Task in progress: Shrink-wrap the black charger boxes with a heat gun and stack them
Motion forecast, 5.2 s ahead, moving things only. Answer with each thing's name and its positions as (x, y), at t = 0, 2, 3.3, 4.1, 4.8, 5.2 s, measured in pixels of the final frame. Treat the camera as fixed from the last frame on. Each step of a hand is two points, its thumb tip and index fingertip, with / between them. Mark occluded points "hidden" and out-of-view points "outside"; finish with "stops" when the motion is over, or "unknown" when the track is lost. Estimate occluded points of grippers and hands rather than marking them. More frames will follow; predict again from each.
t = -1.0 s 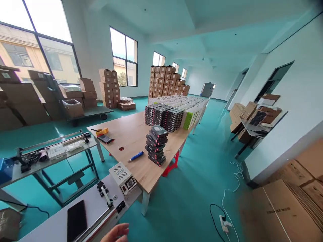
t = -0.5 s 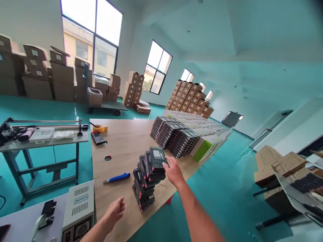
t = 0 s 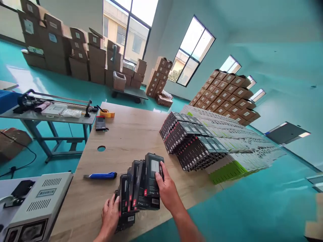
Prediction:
bunch of black charger boxes: (137, 191) (153, 194) (148, 183) (148, 189) (146, 191) (149, 195)
left hand: (117, 202)/(120, 197) (136, 217)/(131, 209) (133, 180)/(123, 190) (130, 217)/(125, 201) (126, 218)/(121, 206) (130, 212)/(124, 204)
right hand: (159, 173)/(162, 162) (175, 203)/(173, 199) (167, 165)/(170, 171) (173, 189)/(171, 185) (169, 193)/(167, 189) (171, 191)/(168, 187)

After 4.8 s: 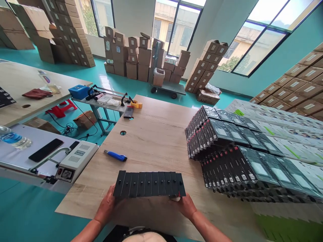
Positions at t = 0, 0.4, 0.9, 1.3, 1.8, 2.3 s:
bunch of black charger boxes: (149, 185) (148, 190) (146, 196) (144, 198) (147, 198) (139, 192)
left hand: (123, 198)/(122, 185) (122, 195)/(122, 185) (125, 193)/(117, 201) (121, 191)/(116, 196) (121, 185)/(120, 184) (111, 184)/(112, 185)
right hand: (171, 201)/(171, 194) (172, 200)/(172, 194) (168, 197)/(168, 197) (171, 191)/(173, 203) (174, 193)/(172, 197) (168, 176)/(168, 182)

